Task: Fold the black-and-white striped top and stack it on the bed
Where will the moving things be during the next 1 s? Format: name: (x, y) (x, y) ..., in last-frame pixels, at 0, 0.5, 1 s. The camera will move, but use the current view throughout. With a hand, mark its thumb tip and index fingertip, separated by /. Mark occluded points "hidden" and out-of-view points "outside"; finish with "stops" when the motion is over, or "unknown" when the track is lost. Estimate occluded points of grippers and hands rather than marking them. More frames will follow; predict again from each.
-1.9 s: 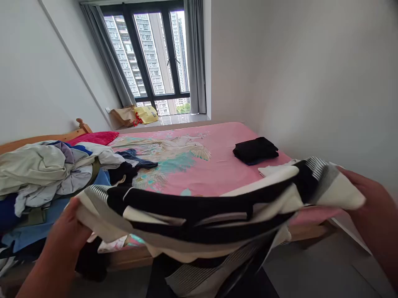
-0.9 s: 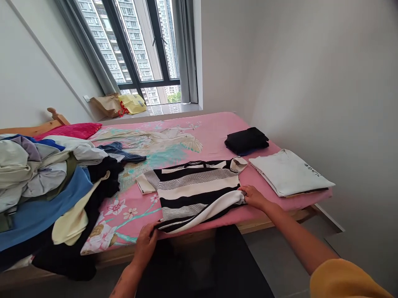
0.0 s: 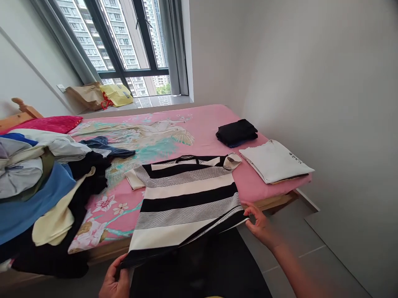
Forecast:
left hand: (126, 264)/(127, 257) (136, 265)/(134, 256) (129, 274)/(131, 264)
right hand: (249, 221)/(246, 215) (246, 225)/(243, 225) (260, 231)/(261, 226)

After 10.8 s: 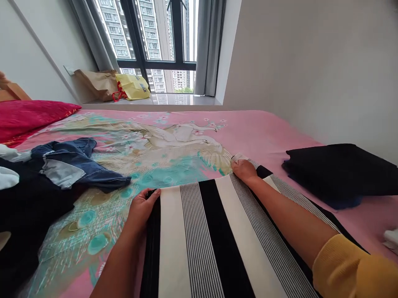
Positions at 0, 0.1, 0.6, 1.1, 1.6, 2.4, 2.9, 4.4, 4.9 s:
black-and-white striped top: (239, 244) (240, 245) (239, 252) (238, 245) (230, 243) (243, 279) (243, 279) outside outside
left hand: (162, 191)/(160, 194) (162, 192)/(159, 195) (165, 191)/(155, 194) (164, 190)/(153, 192) (164, 190)/(155, 193) (196, 221)/(187, 201) outside/(187, 257) unknown
right hand: (229, 163)/(234, 171) (229, 163)/(234, 170) (232, 241)/(221, 212) (256, 178)/(251, 171) (257, 161)/(259, 159) (339, 267)/(322, 233) (372, 282)/(363, 249) unknown

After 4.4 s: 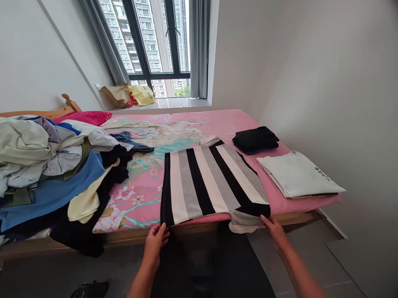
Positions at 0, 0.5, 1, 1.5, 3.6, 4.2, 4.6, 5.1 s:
left hand: (168, 223)/(164, 225) (170, 219)/(167, 222) (167, 228)/(169, 217) (158, 231)/(163, 221) (164, 202)/(157, 209) (163, 205)/(161, 209) (163, 204)/(161, 210) (164, 194)/(160, 203)
right hand: (263, 217)/(262, 217) (261, 226)/(254, 226) (266, 236)/(262, 239) (278, 241)/(268, 244) (259, 191)/(263, 194) (261, 192)/(263, 194) (262, 194)/(262, 195) (250, 182)/(255, 190)

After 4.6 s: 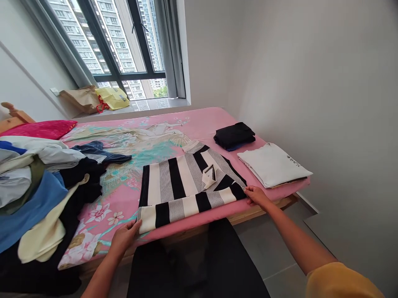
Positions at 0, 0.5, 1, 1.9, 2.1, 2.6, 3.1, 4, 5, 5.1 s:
left hand: (143, 219)/(142, 226) (144, 208)/(141, 219) (143, 207)/(141, 209) (141, 209)/(140, 210) (142, 209)/(140, 210) (180, 212)/(188, 204) unknown
right hand: (244, 190)/(244, 190) (232, 180)/(238, 186) (233, 177)/(234, 179) (233, 177)/(236, 180) (233, 177)/(236, 180) (199, 209)/(195, 199) (234, 191)/(232, 181) (224, 194)/(221, 183) (215, 167)/(213, 166) (214, 172)/(211, 170)

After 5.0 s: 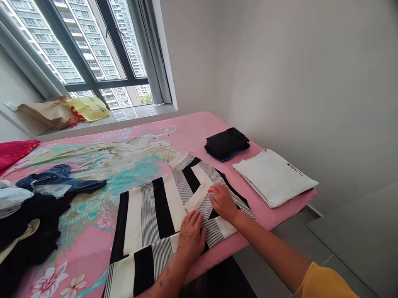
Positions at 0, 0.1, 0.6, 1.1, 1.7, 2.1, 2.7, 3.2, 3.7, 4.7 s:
black-and-white striped top: (174, 214) (174, 214) (174, 214) (177, 215) (179, 215) (179, 215) (179, 215) (179, 215) (177, 206) (183, 230)
left hand: (205, 227)/(205, 213) (205, 221)/(206, 209) (187, 226)/(184, 211) outside/(117, 274) (133, 288)/(139, 264) (149, 259)/(150, 239) (152, 214)/(151, 201) (135, 196)/(132, 190) (129, 197)/(130, 191) (117, 247)/(126, 243)
right hand: (210, 193)/(207, 191) (209, 200)/(205, 197) (239, 205)/(237, 197) (248, 213)/(254, 222) (237, 214)/(232, 205) (204, 219)/(201, 204) (195, 212)/(199, 190) (188, 173)/(189, 164) (186, 162)/(185, 158) (218, 200)/(218, 201)

